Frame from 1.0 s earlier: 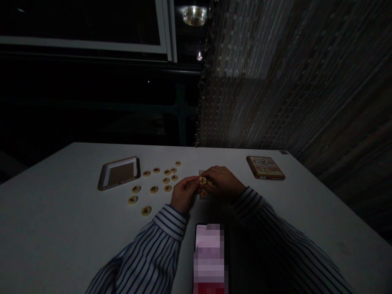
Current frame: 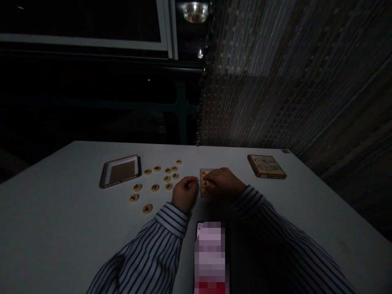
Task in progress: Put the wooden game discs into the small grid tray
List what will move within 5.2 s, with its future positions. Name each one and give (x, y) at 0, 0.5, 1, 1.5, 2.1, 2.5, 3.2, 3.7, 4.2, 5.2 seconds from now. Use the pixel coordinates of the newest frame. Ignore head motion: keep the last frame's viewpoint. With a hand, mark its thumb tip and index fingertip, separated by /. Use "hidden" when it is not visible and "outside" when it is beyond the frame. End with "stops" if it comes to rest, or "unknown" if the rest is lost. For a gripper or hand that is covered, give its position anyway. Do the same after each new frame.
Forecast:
round wooden game disc: (206, 184) (206, 188) (206, 189) (206, 190) (207, 190) (207, 190) (206, 190) (209, 192) (209, 192) hidden
left hand: (197, 182)/(198, 180) (198, 183)/(199, 181) (198, 183)/(199, 181) (199, 184)/(199, 181) (198, 184)/(199, 182) (198, 184)/(199, 182) (198, 184)/(199, 182) (197, 184)/(197, 181) (179, 180)/(178, 175) (172, 185)/(169, 183)
right hand: (208, 188)/(205, 181) (207, 191)/(205, 186) (207, 193)/(205, 189) (208, 194)/(206, 190) (208, 194)/(206, 191) (209, 195)/(205, 190) (209, 194)/(206, 190) (212, 183)/(208, 183) (212, 180)/(209, 179) (200, 176)/(196, 175)

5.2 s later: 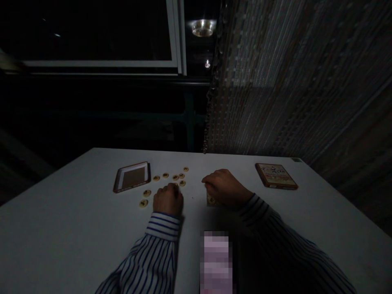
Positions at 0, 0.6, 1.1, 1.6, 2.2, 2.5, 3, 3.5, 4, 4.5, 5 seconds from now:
round wooden game disc: hidden (192, 190) (193, 190) (196, 191) (199, 192) (200, 190) stops
left hand: (179, 192)/(176, 190) (196, 191)/(192, 185) (198, 192)/(193, 186) (202, 193)/(197, 189) (201, 190)/(199, 189) stops

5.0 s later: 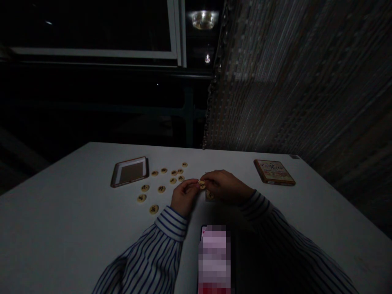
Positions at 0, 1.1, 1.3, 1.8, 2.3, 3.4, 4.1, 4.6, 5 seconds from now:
round wooden game disc: (202, 185) (201, 182) (202, 183) (209, 180) (212, 184) hidden hidden hidden hidden
left hand: (201, 185)/(199, 182) (201, 185)/(199, 181) (202, 185)/(199, 181) (202, 189)/(201, 185) (204, 193)/(204, 188) stops
right hand: (206, 183)/(200, 183) (202, 188)/(199, 181) (202, 188)/(199, 181) (209, 184)/(207, 179) (213, 186)/(213, 184) stops

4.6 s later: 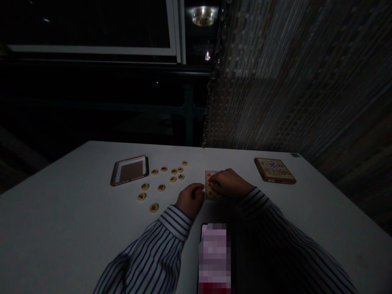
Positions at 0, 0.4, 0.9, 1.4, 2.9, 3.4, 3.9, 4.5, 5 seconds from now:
left hand: (203, 193)/(204, 187) (202, 193)/(203, 187) (202, 193)/(204, 187) (202, 193)/(204, 187) (202, 193)/(204, 188) (202, 193)/(204, 188) (202, 193)/(203, 188) (199, 190)/(200, 187) (175, 188)/(174, 182)
right hand: (213, 185)/(213, 185) (214, 186)/(213, 185) (213, 185)/(214, 186) (213, 186)/(214, 187) (214, 186)/(214, 187) (214, 186)/(215, 187) (215, 185)/(215, 187) (219, 178)/(215, 176) (221, 175)/(216, 170)

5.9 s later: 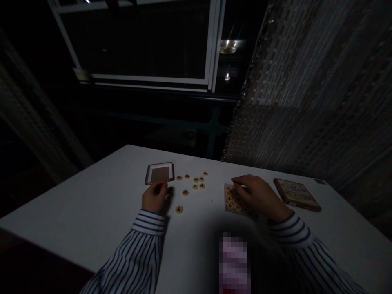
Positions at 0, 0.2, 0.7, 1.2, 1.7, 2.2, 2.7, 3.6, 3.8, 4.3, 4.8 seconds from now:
round wooden game disc: (168, 197) (168, 197) (169, 197) (170, 197) (170, 197) (164, 192) (164, 192) (185, 192) (193, 192) (211, 187) (223, 182)
left hand: (166, 185)/(166, 183) (160, 184)/(160, 183) (165, 189)/(165, 187) (171, 200)/(170, 192) (170, 198)/(170, 191) (166, 192)/(165, 186) (166, 192)/(165, 186) (187, 194)/(186, 187) (195, 194)/(194, 186) (212, 190)/(212, 182) (223, 186)/(223, 178)
right hand: (237, 185)/(231, 181) (231, 182)/(226, 178) (211, 186)/(207, 183) (188, 193)/(186, 193) (187, 198)/(186, 199) (189, 197)/(187, 197) (194, 196)/(191, 195) (225, 193)/(220, 189) (228, 192)/(222, 187) (235, 188)/(229, 184) (238, 186)/(232, 183)

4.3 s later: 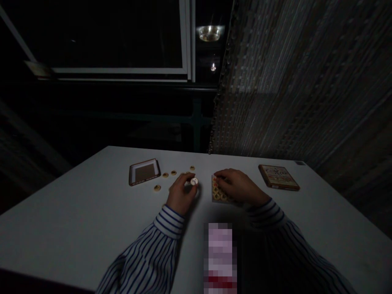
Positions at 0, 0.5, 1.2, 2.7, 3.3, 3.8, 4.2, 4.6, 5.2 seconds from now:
round wooden game disc: (194, 181) (207, 175) (210, 178) (213, 180) (215, 182) (213, 180) (213, 178) (214, 179) (224, 184)
left hand: (196, 184)/(196, 176) (207, 178)/(207, 170) (211, 181)/(209, 174) (212, 179)/(208, 177) (213, 180)/(209, 178) (212, 180)/(208, 178) (212, 180)/(208, 178) (213, 181)/(208, 178) (211, 188)/(211, 185)
right hand: (218, 179)/(213, 175) (221, 177)/(217, 174) (222, 176)/(217, 174) (219, 180)/(214, 178) (219, 180)/(213, 179) (218, 179)/(212, 177) (215, 182)/(211, 176) (217, 183)/(214, 177) (226, 188)/(224, 184)

